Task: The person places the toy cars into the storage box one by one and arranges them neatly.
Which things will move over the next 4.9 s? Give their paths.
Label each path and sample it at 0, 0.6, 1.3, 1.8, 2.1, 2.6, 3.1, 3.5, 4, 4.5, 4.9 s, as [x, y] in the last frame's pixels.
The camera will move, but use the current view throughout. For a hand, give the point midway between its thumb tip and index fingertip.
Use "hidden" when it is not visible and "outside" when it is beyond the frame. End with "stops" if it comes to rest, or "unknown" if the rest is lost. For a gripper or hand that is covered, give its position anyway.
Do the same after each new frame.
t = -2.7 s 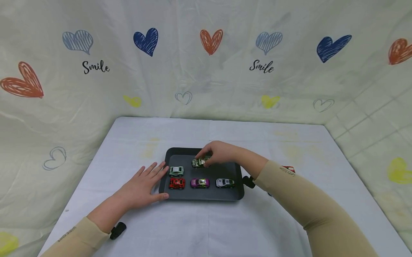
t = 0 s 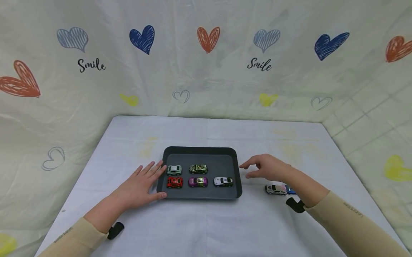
white toy car with red pattern: [276, 189] [276, 189] [274, 189] [273, 187] [271, 182] [259, 173] [241, 164] [227, 163] [221, 168] stops
right hand: [249, 173] [276, 187] [281, 192] [279, 189] [277, 184] [266, 174] [246, 166] [232, 164] [225, 168] stops

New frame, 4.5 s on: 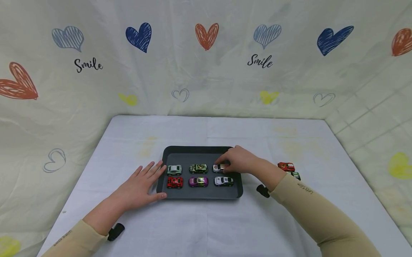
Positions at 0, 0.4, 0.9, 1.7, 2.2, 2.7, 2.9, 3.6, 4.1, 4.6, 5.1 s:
orange-red toy car: [286, 166] [286, 166] [286, 166] [286, 166] [286, 166] [286, 166] [285, 166] [286, 167] [286, 166] [284, 163] [269, 159]
right hand: [224, 169] [224, 168] [227, 164] [260, 163] [283, 164] [290, 167] [290, 168] [290, 168] [291, 168] [288, 164] [273, 159]

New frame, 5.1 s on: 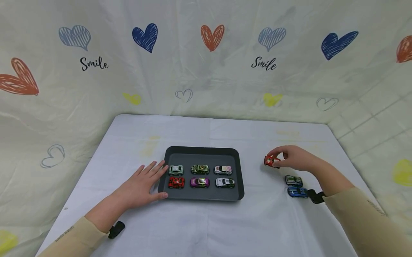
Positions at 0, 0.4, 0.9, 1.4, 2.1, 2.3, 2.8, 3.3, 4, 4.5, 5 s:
orange-red toy car: [272, 161] [253, 154] [226, 152] [200, 152] [186, 157] [183, 159] [183, 160] [182, 160] stops
right hand: [276, 162] [257, 155] [229, 153] [202, 153] [187, 158] [185, 159] [185, 162] [187, 161] [184, 160] [190, 156] [209, 154]

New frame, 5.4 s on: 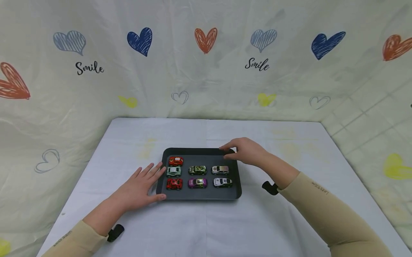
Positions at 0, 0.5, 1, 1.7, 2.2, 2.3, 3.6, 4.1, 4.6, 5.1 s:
white and green toy car: [291, 177] [291, 177] [291, 177] [290, 177] [290, 176] [289, 176] [249, 158] [226, 150] [212, 153] [204, 158]
right hand: [228, 155] [262, 164] [287, 174] [294, 179] [293, 178] [293, 176] [254, 158] [230, 151] [215, 154] [206, 159]

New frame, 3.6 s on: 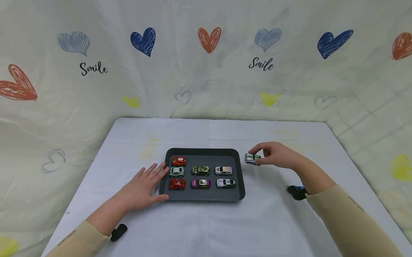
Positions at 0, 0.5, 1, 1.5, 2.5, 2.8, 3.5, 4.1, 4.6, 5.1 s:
white and green toy car: [253, 159] [230, 151] [215, 154] [207, 159] [205, 160] [203, 160] [201, 161] stops
right hand: [258, 159] [234, 151] [218, 154] [209, 160] [210, 162] [209, 162] [205, 162] [206, 153] [217, 152] [236, 158]

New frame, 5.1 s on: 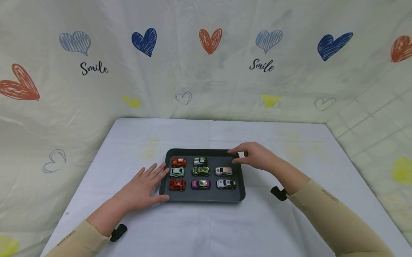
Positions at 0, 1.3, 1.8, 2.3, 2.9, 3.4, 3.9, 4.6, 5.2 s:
blue toy car: hidden [297, 191] [299, 191] [298, 190] [284, 179] [265, 169] [247, 160] [227, 156] [223, 161]
right hand: [237, 159] [299, 191] [303, 194] [303, 192] [289, 181] [269, 170] [251, 162] [230, 158] [228, 162]

